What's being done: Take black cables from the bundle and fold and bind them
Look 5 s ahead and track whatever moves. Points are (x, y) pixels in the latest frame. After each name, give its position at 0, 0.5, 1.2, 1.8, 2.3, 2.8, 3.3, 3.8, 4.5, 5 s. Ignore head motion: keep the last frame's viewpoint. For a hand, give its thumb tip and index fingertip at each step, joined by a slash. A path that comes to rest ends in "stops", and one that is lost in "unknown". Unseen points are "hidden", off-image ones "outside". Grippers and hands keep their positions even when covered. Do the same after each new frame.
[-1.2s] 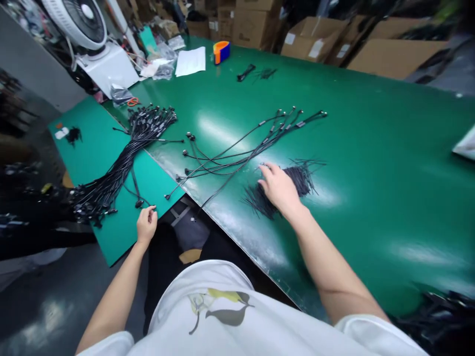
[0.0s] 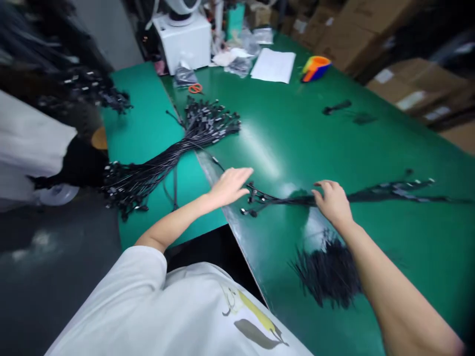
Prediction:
thick bundle of black cables: (171, 156) (173, 154) (176, 166) (194, 189) (279, 177) (330, 187) (312, 177) (300, 182) stops
left hand: (243, 190)/(246, 169) (178, 168)/(168, 149) (172, 167)/(188, 171) (176, 220)/(200, 208) (262, 182)/(275, 196) (305, 178)/(319, 199) (283, 182)/(288, 175) (366, 185)/(350, 185) (370, 140)/(385, 156) unknown
right hand: (310, 189)/(306, 186) (190, 162)/(188, 167) (191, 122)/(183, 124) (229, 121)/(222, 124) (347, 122)/(345, 126) unknown

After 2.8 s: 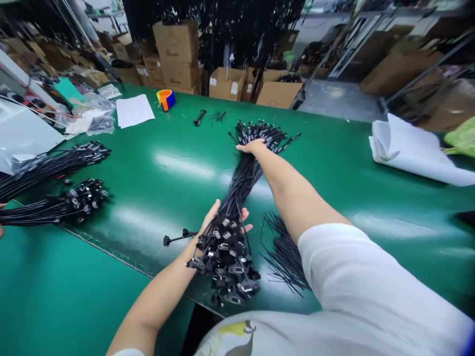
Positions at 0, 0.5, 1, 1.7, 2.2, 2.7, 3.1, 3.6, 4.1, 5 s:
thick bundle of black cables: (239, 193) (224, 192) (220, 201) stops
black cable with connectors: hidden hidden hidden (227, 175) hidden hidden outside outside (313, 339) (277, 343)
left hand: (220, 199)/(241, 209) (209, 214)/(209, 202) (252, 196)/(245, 197) (210, 215)/(232, 229) unknown

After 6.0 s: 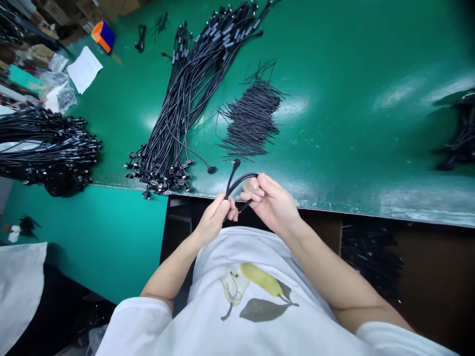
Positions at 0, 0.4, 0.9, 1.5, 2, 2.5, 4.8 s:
black cable with connectors: (237, 185) (246, 197) (253, 214) (256, 216) (237, 191) (236, 190) (231, 193)
left hand: (229, 200)/(233, 209) (242, 208)/(248, 204) (254, 218)/(258, 221) (255, 220)/(259, 230) (241, 202)/(241, 212) (237, 197)/(241, 197) (229, 190)/(240, 186)
right hand: (257, 176)/(255, 194) (252, 183)/(244, 189) (252, 182)/(243, 186) (273, 166)/(254, 195) (262, 161)/(259, 170) (278, 157)/(277, 157) unknown

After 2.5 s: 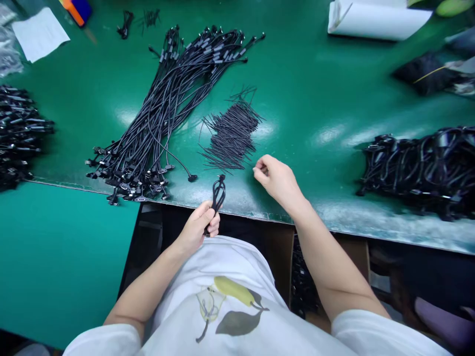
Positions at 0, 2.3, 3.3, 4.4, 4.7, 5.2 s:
black cable with connectors: (217, 200) (212, 203) (238, 183) outside outside hidden
left hand: (218, 208)/(220, 207) (211, 200)/(221, 196) (243, 198)/(235, 209) (245, 198)/(241, 193) (250, 197)/(243, 192) (246, 198)/(250, 198)

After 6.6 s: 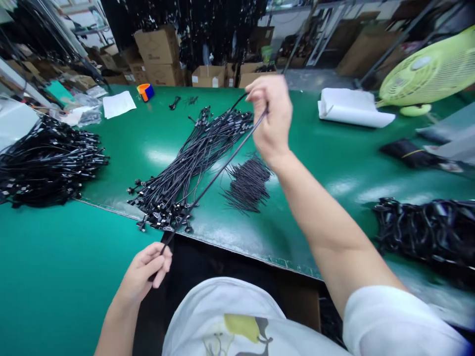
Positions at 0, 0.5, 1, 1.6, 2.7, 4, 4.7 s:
black cable with connectors: (229, 161) (227, 163) (270, 253) (227, 225) (251, 242) (261, 296) (267, 284)
left hand: (169, 257)/(170, 257) (167, 234)/(167, 225) (241, 267)/(241, 283) (194, 220)/(205, 224) (244, 242)/(238, 255) (269, 292)/(256, 291) (265, 269)/(262, 284)
right hand: (249, 99)/(235, 104) (315, 199)/(302, 188) (288, 243)/(289, 241) (307, 235)/(297, 225) (262, 246)/(249, 241) (246, 246)/(246, 255) (266, 230)/(258, 246)

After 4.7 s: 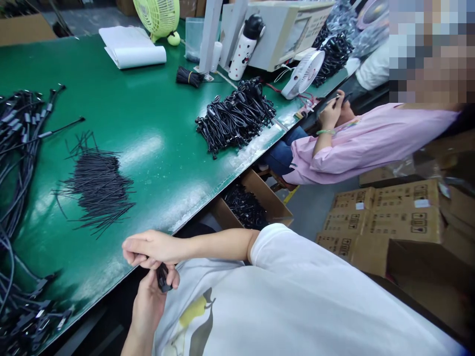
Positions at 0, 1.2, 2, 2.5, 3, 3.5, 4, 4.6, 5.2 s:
black cable with connectors: (163, 276) (105, 261) (114, 246) (105, 244) (109, 242) (146, 229) (150, 256) (148, 255) (155, 251)
left hand: (157, 262)/(170, 270) (115, 252)/(119, 256) (118, 243)/(126, 241) (117, 239)/(128, 238) (120, 244)/(126, 245) (164, 241)/(160, 241) (146, 268)/(167, 257) (148, 259)/(171, 257) (152, 252)/(171, 255)
right hand: (116, 247)/(131, 261) (136, 262)/(131, 244) (139, 247)/(136, 249) (130, 252)/(121, 254) (140, 255)/(132, 262) (136, 243)/(150, 244) (135, 254)/(148, 257) (134, 252)/(142, 256) (134, 241)/(152, 251)

